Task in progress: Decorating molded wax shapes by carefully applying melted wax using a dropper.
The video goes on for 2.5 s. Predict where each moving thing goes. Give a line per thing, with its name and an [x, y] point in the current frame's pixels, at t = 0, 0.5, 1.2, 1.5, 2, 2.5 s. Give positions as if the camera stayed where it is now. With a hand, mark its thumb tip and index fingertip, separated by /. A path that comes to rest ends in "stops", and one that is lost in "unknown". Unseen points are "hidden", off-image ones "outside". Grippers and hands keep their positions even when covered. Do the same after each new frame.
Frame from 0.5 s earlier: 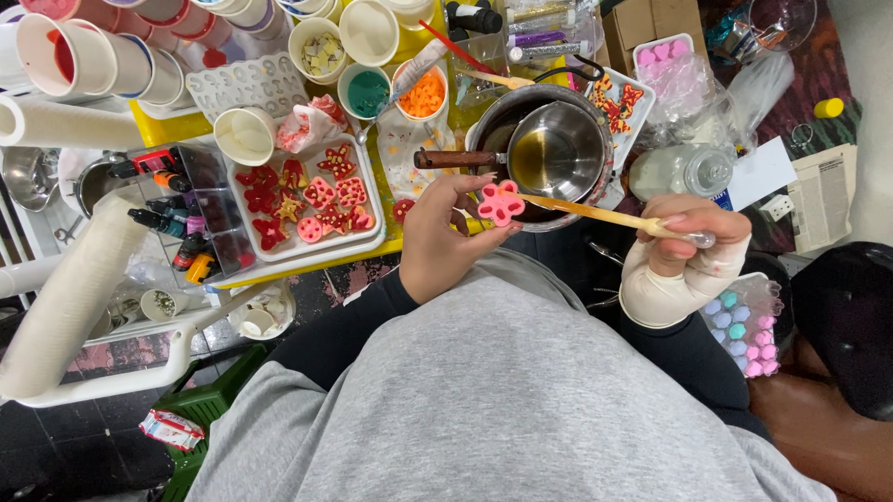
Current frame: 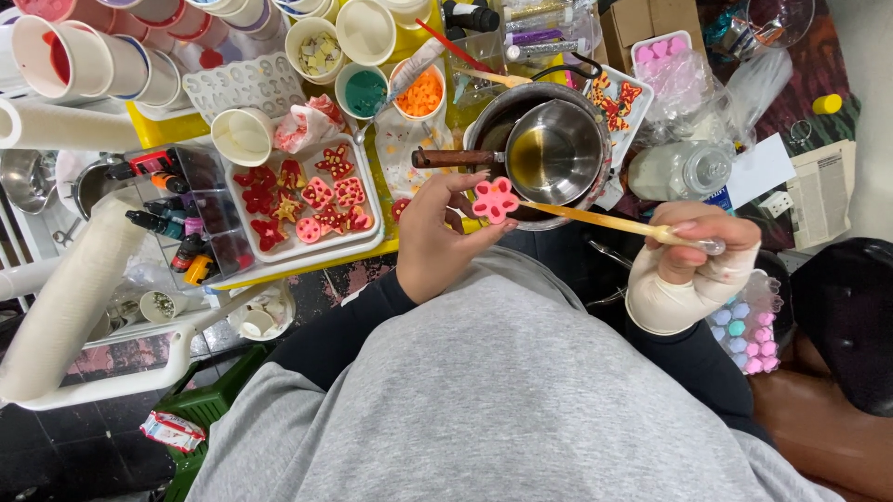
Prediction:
wax-coated plastic dropper: [622, 224] [618, 223] [624, 227] [608, 231] [593, 238] [591, 239]
right hand: [678, 262]/[693, 233] [671, 257]/[683, 232] [681, 265]/[696, 235] [662, 267]/[674, 238] [630, 274]/[640, 248] [624, 274]/[646, 250]

